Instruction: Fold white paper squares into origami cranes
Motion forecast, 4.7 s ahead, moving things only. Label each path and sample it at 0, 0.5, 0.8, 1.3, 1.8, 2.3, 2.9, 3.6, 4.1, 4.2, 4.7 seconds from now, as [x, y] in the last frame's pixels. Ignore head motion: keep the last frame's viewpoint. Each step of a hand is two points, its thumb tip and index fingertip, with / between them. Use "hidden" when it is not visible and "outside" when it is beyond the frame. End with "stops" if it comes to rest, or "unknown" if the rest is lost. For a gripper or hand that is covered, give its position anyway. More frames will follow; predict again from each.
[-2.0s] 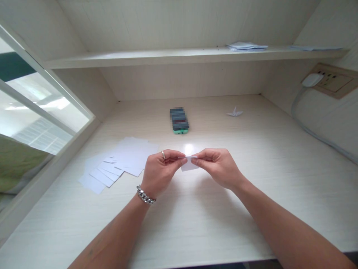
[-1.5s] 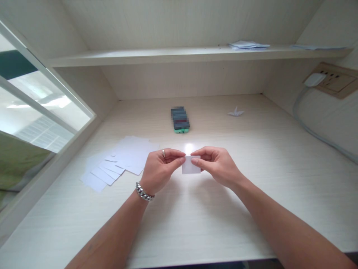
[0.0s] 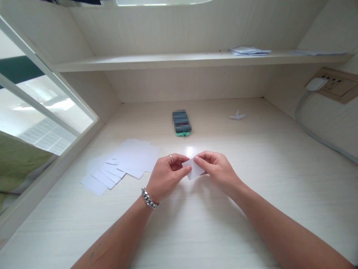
folded white paper square: [194, 168] [191, 167] [191, 167] [191, 172] [191, 176] [191, 175] [192, 172] [189, 172] stops
left hand: [193, 168]/[191, 163] [194, 165]/[190, 164] [191, 163]/[186, 163] [192, 169]/[190, 167] [188, 169]/[190, 169] [188, 170]/[190, 170] [186, 165]/[191, 163] [191, 163]/[187, 156] [187, 158]/[185, 151] [190, 162]/[186, 153] [191, 162]/[186, 156]
right hand: [193, 159]/[193, 163] [190, 168]/[190, 168] [192, 163]/[194, 165] [193, 167]/[190, 164] [196, 172]/[194, 167] [194, 165]/[190, 167] [192, 168]/[191, 166] stops

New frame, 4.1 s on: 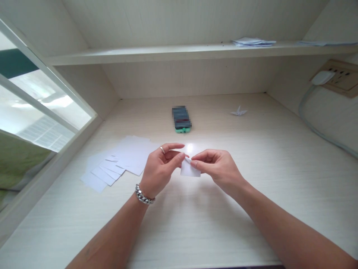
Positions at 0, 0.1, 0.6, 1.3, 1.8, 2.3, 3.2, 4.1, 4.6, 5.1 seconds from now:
folded white paper square: [190, 167] [190, 168] [187, 169] [186, 170] [186, 171] [187, 171] [186, 173] [188, 175] [184, 169] [185, 168]
left hand: [187, 155]/[184, 148] [190, 159]/[185, 149] [191, 159]/[186, 153] [191, 160]/[187, 153] [190, 160]/[187, 153] [191, 161]/[186, 153] [190, 161]/[184, 154] [191, 160]/[184, 153] [187, 156]/[176, 150] [190, 158]/[179, 151]
right hand: [191, 162]/[191, 162] [191, 163]/[191, 164] [189, 163]/[189, 163] [188, 166]/[189, 164] [188, 167]/[190, 165] [188, 166]/[190, 163] [187, 168]/[189, 172] [187, 164]/[191, 170] [186, 165]/[189, 171] [188, 164]/[192, 172]

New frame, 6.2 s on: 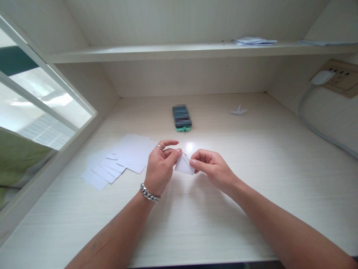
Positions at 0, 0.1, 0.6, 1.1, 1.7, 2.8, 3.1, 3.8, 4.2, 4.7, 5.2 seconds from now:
folded white paper square: [185, 165] [186, 163] [188, 169] [184, 164] [193, 165] [204, 156] [192, 159] [189, 161] [189, 160] [190, 160] [188, 164]
left hand: [182, 149]/[176, 143] [179, 146]/[174, 141] [192, 158]/[183, 150] [183, 152]/[170, 143] [191, 162]/[191, 164] [188, 162]/[187, 167] [190, 153]/[188, 158] [196, 168]/[193, 164] [195, 165]/[193, 165] [196, 160]/[194, 158] [194, 161]/[191, 159]
right hand: [190, 162]/[193, 167] [191, 161]/[195, 167] [190, 162]/[192, 168] [194, 167]/[198, 171] [194, 158]/[195, 163] [204, 150]/[207, 154] [196, 152]/[196, 157] [194, 157]/[194, 160] [195, 159]/[194, 159] [195, 160]/[194, 159] [194, 161]/[192, 157]

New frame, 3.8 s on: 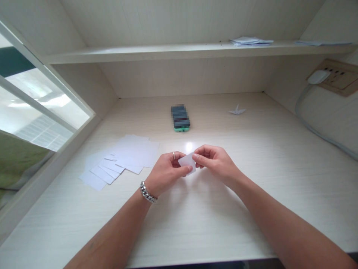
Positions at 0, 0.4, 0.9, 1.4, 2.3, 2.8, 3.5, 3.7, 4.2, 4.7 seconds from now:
left hand: [195, 168]/[192, 164] [194, 165]/[192, 165] [195, 160]/[192, 158] [193, 161]/[190, 159] [191, 165]/[189, 167] [189, 166]/[190, 169] [188, 163]/[191, 156] [185, 156]/[189, 150] [189, 159]/[188, 153] [193, 165]/[189, 151]

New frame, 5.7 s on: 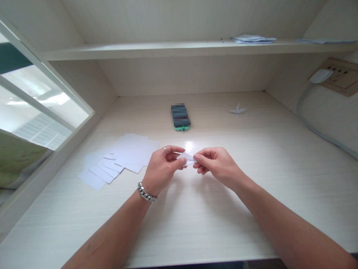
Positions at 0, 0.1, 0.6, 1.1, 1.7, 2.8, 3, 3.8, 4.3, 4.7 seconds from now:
folded white paper square: [186, 158] [186, 158] [187, 159] [186, 162] [186, 165] [186, 163] [187, 163] [187, 167] stops
left hand: [190, 160]/[185, 152] [189, 160]/[185, 152] [192, 165]/[189, 154] [192, 160]/[187, 153] [191, 158]/[187, 154] [192, 159]/[189, 165] [192, 158]/[190, 164] [194, 162]/[192, 169] stops

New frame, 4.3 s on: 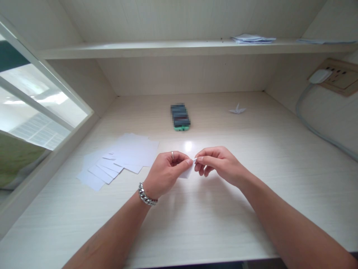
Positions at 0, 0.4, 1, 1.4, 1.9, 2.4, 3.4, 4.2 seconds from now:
folded white paper square: [187, 169] [187, 169] [185, 161] [183, 160] [184, 162] [176, 157] [190, 165] [197, 167]
left hand: [195, 161]/[192, 170] [195, 162]/[192, 170] [192, 157]/[190, 161] [191, 158]/[189, 163] [192, 161]/[191, 166] [184, 155]/[181, 158] [193, 159]/[192, 165] [189, 164]/[193, 166]
right hand: [197, 160]/[195, 167] [194, 160]/[197, 167] [194, 156]/[195, 161] [193, 157]/[194, 165] [195, 164]/[193, 168] [202, 162]/[204, 166] [196, 157]/[196, 162] [204, 156]/[204, 161]

